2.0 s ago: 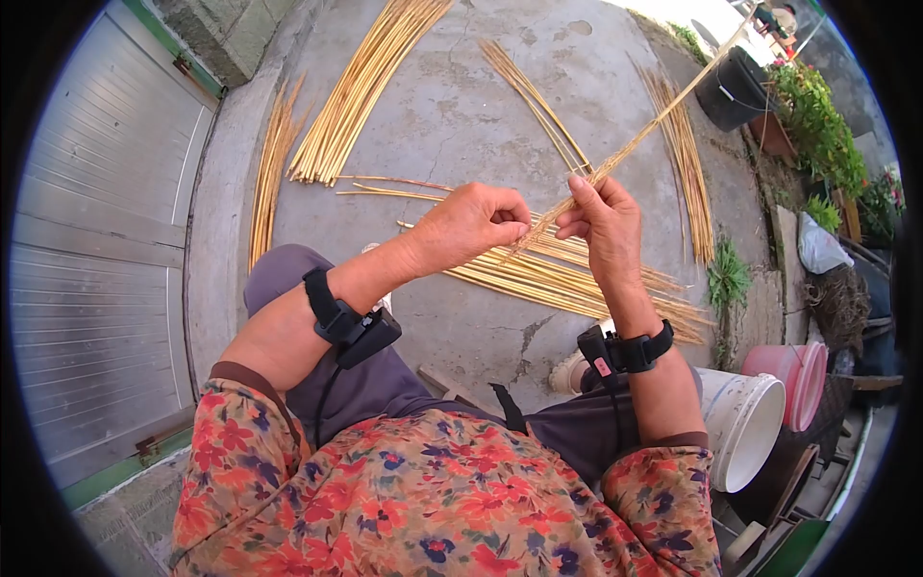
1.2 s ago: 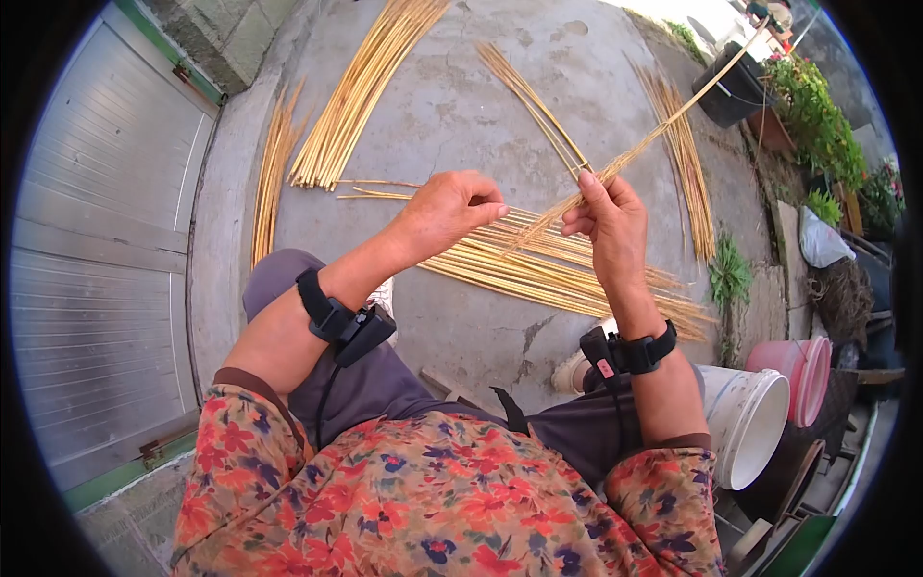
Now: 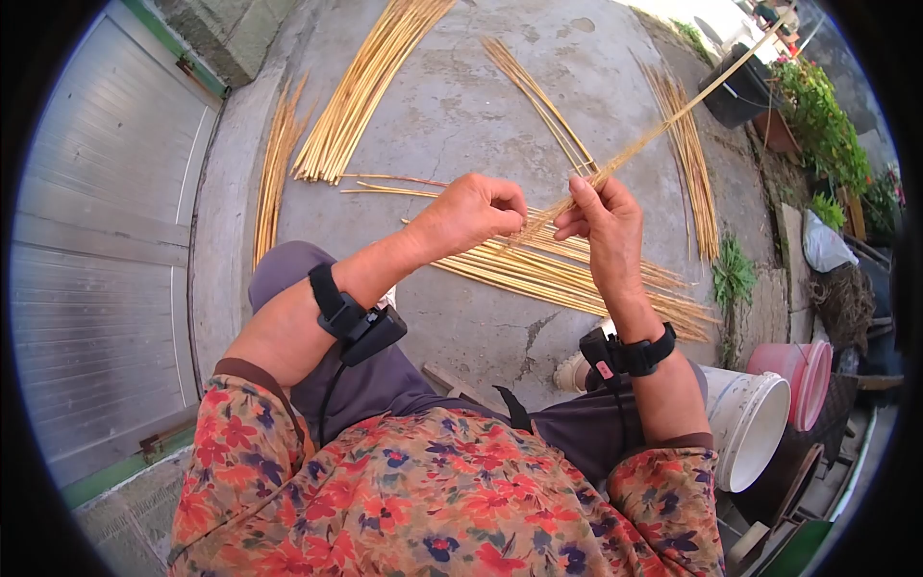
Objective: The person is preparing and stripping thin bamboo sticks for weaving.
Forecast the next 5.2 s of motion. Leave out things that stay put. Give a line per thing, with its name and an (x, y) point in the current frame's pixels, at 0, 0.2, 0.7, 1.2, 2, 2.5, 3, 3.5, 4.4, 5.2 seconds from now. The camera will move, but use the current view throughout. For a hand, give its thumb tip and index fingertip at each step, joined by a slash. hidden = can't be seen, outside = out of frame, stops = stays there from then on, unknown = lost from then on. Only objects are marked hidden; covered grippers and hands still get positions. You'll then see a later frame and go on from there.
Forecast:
thin straw-colored stalk with frayed tip: (663, 124) (665, 132) (666, 141) (666, 137) (678, 138) (680, 153) (668, 137) (674, 136) (670, 153) (668, 142)
left hand: (518, 222)/(518, 224) (509, 212)/(509, 218) (526, 230)/(531, 233) (526, 234)/(527, 238) (507, 222)/(505, 229) (523, 226)/(520, 232) (525, 236)/(527, 235) (516, 225)/(517, 230) (517, 228)/(524, 233) (515, 239)/(513, 248)
right hand: (576, 179)/(573, 194) (569, 183)/(566, 197) (594, 180)/(587, 189) (589, 180)/(582, 187) (575, 193)/(570, 194) (611, 185)/(595, 191) (591, 180)/(581, 187) (585, 184)/(576, 189) (602, 183)/(588, 189) (591, 184)/(581, 192)

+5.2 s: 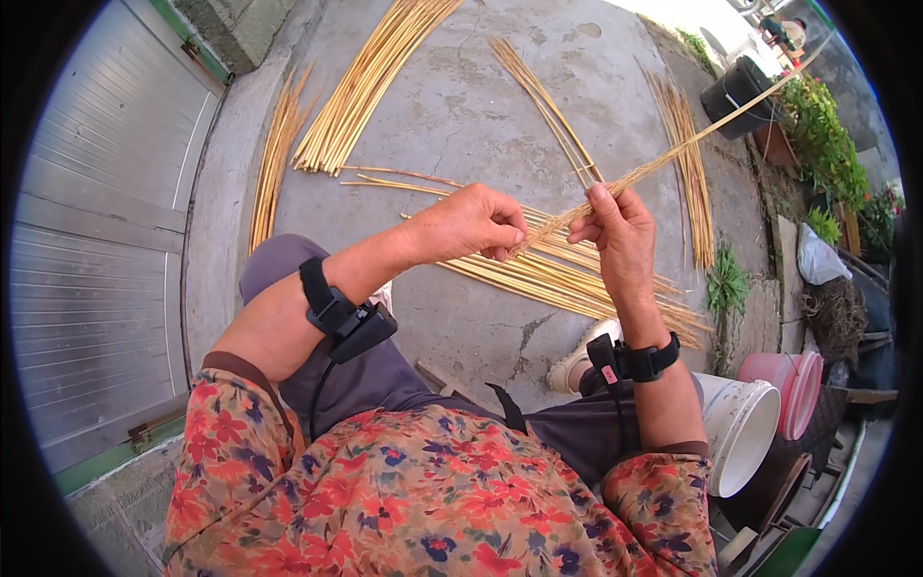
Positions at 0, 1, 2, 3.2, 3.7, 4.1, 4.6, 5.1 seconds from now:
thin straw-colored stalk with frayed tip: (676, 150) (690, 170) (676, 155) (683, 154) (682, 156) (688, 187) (680, 155) (662, 149)
left hand: (521, 238)/(518, 246) (501, 227)/(494, 230) (524, 224)/(533, 204) (526, 226)/(535, 209) (522, 217)/(527, 206) (505, 205)/(513, 193) (514, 223)/(515, 220) (527, 235)/(535, 221)
right hand: (599, 187)/(588, 194) (604, 193)/(593, 196) (600, 181)/(593, 190) (598, 185)/(593, 194) (591, 186)/(583, 195) (574, 199)/(572, 201) (619, 184)/(609, 200) (601, 179)/(593, 193)

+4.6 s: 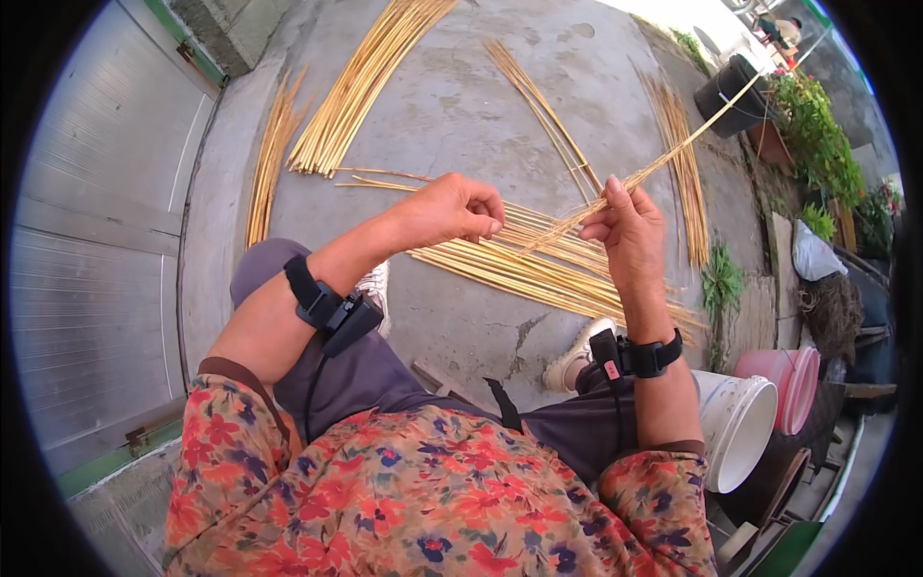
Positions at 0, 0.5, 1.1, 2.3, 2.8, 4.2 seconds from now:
thin straw-colored stalk with frayed tip: (672, 151) (655, 145) (660, 144) (648, 135) (661, 144) (668, 163)
left hand: (508, 221)/(509, 218) (521, 233)/(528, 219) (514, 224)/(523, 214) (525, 220)/(533, 209) (516, 203)/(524, 201) (517, 215)/(515, 211)
right hand: (612, 180)/(602, 196) (594, 176)/(587, 190) (588, 179)/(582, 193) (582, 179)/(572, 188) (592, 181)/(576, 185) (572, 194)/(562, 192)

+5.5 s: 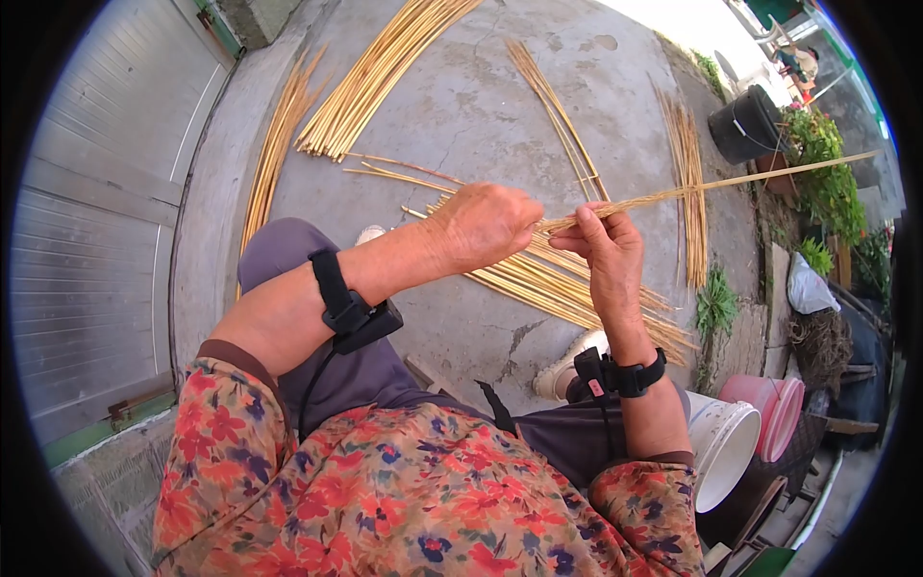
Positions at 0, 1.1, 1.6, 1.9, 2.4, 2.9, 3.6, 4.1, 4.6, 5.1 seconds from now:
thin straw-colored stalk with frayed tip: (689, 189) (690, 214) (643, 148) (582, 144) (528, 76) (543, 54) (591, 53) (569, 58) (584, 52) (595, 53)
left hand: (524, 227)/(516, 221) (520, 206)/(510, 200) (535, 212)/(515, 214) (567, 208)/(567, 219) (545, 145)/(546, 156) (564, 182)/(566, 192) (573, 201)/(565, 204) (568, 196)/(567, 202) (567, 200)/(571, 194) (558, 201)/(561, 191)
right hand: (585, 209)/(579, 208) (579, 213)/(572, 213) (582, 207)/(569, 217) (548, 216)/(534, 231) (564, 231)/(533, 235) (575, 236)/(561, 233) (561, 218)/(556, 218) (574, 207)/(562, 214) (569, 209)/(571, 194) (564, 211)/(571, 188)

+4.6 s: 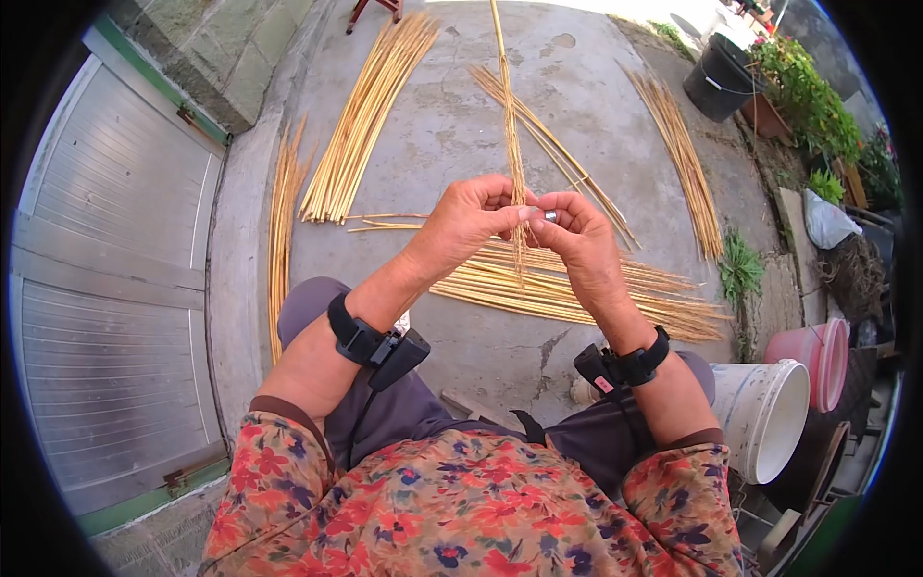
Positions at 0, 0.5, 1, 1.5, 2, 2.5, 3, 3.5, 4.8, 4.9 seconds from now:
thin straw-colored stalk with frayed tip: (505, 69) (516, 65) (528, 66) (437, 66) (465, 59) (477, 61) (442, 56) (443, 62) (467, 59) (465, 59)
left hand: (528, 213)/(534, 206) (523, 216)/(526, 205) (532, 213)/(528, 210) (500, 183)/(499, 184) (517, 193)/(518, 195) (519, 198)/(522, 198) (506, 183)/(511, 181) (510, 183)/(508, 183) (520, 195)/(519, 194) (517, 194)/(516, 192)

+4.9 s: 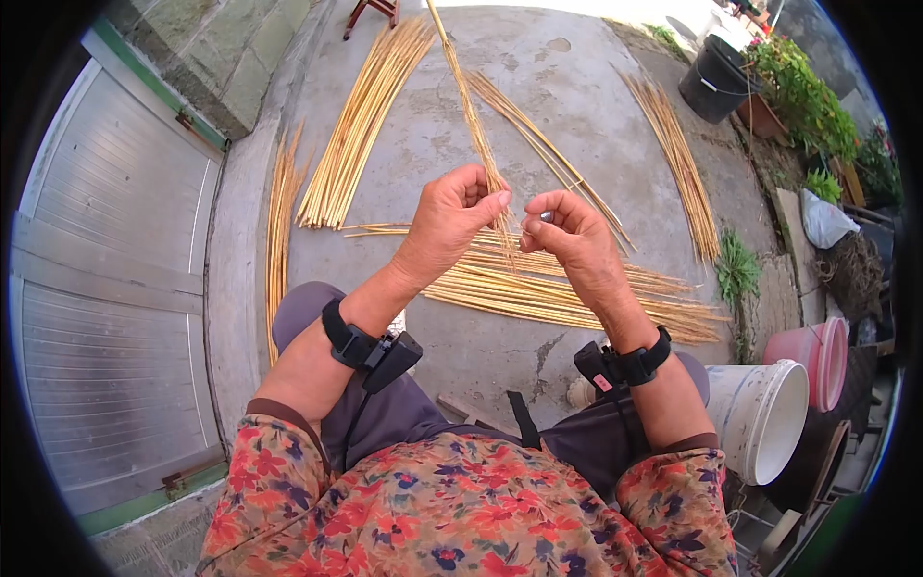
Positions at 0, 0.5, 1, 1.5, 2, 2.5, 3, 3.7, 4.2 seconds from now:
thin straw-colored stalk with frayed tip: (454, 65) (459, 65) (470, 63) (485, 67) (406, 67) (454, 66) (473, 61) stops
left hand: (506, 197)/(506, 195) (506, 195)/(503, 197) (508, 198)/(500, 201) (517, 213)/(511, 208) (486, 174)/(484, 176) (517, 190)/(505, 194) (519, 194)/(501, 200) (514, 192)/(498, 202) (511, 186)/(500, 193)
right hand: (532, 221)/(528, 211) (522, 231)/(523, 214) (516, 232)/(518, 218) (527, 227)/(527, 219) (523, 318)/(522, 307) (522, 226)/(527, 212) stops

